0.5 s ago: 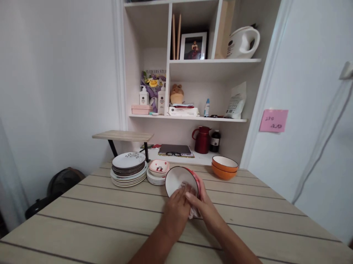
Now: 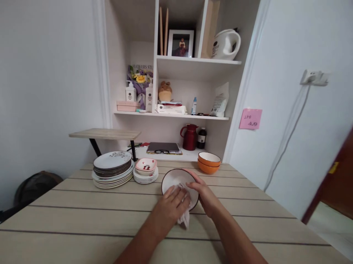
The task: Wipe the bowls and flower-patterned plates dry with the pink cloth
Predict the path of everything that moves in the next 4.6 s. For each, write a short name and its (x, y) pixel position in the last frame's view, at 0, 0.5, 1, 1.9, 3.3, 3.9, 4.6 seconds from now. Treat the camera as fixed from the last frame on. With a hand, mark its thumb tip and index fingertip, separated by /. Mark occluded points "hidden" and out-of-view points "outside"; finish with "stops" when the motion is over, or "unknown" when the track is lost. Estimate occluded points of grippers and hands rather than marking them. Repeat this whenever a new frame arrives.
red bowl with white interior: (180, 188) (172, 181) (172, 183) (174, 183) (189, 197) (170, 180) (187, 195)
pink cloth: (184, 205) (177, 198) (183, 196) (180, 202) (184, 209) (176, 193) (187, 211)
left hand: (184, 207)/(189, 199) (171, 197)/(180, 189) (179, 201)/(185, 192) (176, 201)/(182, 194) (188, 211)/(190, 205) (169, 197)/(176, 187) (186, 208)/(189, 202)
right hand: (188, 185)/(182, 170) (191, 180)/(183, 167) (181, 179)/(179, 169) (186, 182)/(184, 166) (195, 189)/(185, 175) (178, 187)/(179, 169) (193, 187)/(186, 175)

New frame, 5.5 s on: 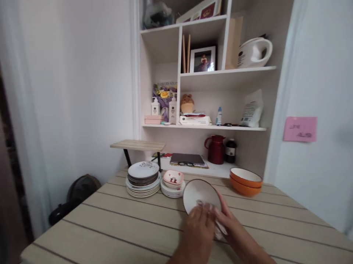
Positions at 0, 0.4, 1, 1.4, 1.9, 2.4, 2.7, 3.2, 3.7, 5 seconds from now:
red bowl with white interior: (202, 198) (205, 204) (221, 214) (198, 197) (212, 204) (220, 210) (213, 204) (198, 200) (213, 207) (212, 201)
pink cloth: (212, 217) (224, 229) (220, 228) (204, 213) (224, 225) (220, 226) (217, 221) (212, 217) (213, 216) (184, 196)
left hand: (208, 219)/(212, 208) (218, 229)/(223, 216) (220, 229)/(222, 223) (202, 215)/(206, 208) (219, 227)/(226, 219) (219, 227)/(221, 224) (212, 222)/(217, 218) (210, 221)/(214, 210) (214, 223)/(218, 217) (182, 200)/(184, 187)
right hand: (215, 205)/(211, 187) (217, 202)/(211, 188) (234, 203)/(220, 186) (215, 205)/(211, 184) (222, 202)/(214, 187) (231, 198)/(220, 187) (229, 193)/(220, 184) (210, 201)/(207, 192) (224, 206)/(215, 188) (226, 210)/(210, 190)

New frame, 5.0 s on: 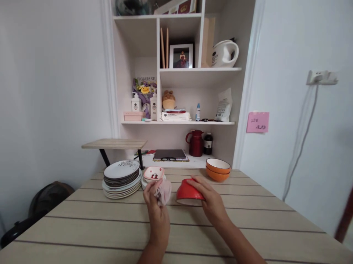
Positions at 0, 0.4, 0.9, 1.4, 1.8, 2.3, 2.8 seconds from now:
red bowl with white interior: (190, 192) (189, 198) (185, 198) (184, 198) (183, 196) (184, 198) (181, 202)
pink cloth: (163, 192) (178, 198) (165, 193) (164, 194) (167, 192) (169, 194) (163, 191)
left hand: (162, 195)/(163, 183) (186, 210)/(177, 187) (178, 200)/(170, 186) (175, 201)/(167, 188) (168, 204)/(167, 187) (169, 204)/(168, 186) (172, 199)/(164, 187)
right hand: (202, 199)/(188, 182) (200, 202)/(185, 187) (195, 200)/(186, 186) (192, 196)/(191, 182) (195, 198)/(188, 182) (199, 203)/(189, 186) (191, 196)/(186, 190)

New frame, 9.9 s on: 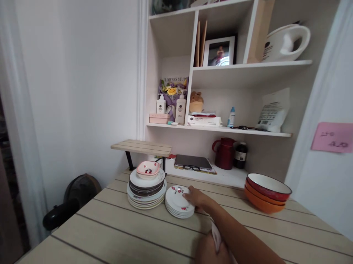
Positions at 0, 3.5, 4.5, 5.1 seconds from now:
pink cloth: hidden (220, 226) (219, 233) (227, 232)
small white plate with red flowers: (179, 199) (246, 238) (235, 225) (241, 232)
right hand: (184, 195)/(186, 194) (251, 239)/(236, 221) (239, 216)/(228, 210) (248, 233)/(230, 226)

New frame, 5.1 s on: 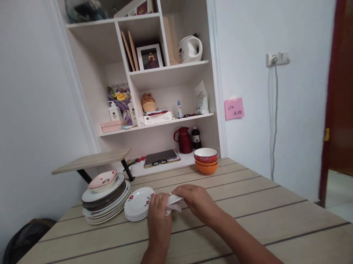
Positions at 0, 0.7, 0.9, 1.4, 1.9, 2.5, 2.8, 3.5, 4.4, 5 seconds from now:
pink cloth: (173, 205) (166, 205) (168, 205) (169, 198) (173, 207) (167, 206) (169, 200) (165, 203) (176, 206) (168, 208)
small white plate with red flowers: (173, 199) (177, 206) (177, 199) (175, 194) (176, 198) (174, 189) (176, 190) (174, 191) (177, 198) (175, 191)
left hand: (167, 206)/(172, 200) (168, 195)/(165, 193) (168, 195)/(165, 191) (166, 202)/(167, 196) (167, 205)/(171, 200) (168, 196)/(166, 191) (167, 202)/(168, 196) (164, 201)/(162, 193) (165, 206)/(170, 201) (168, 197)/(165, 193)
right hand: (183, 197)/(171, 199) (178, 191)/(175, 193) (180, 187)/(178, 185) (180, 189)/(178, 183) (186, 198)/(177, 201) (179, 190)/(176, 182) (181, 191)/(180, 188) (179, 192)/(177, 190) (191, 198)/(179, 199) (180, 188)/(179, 183)

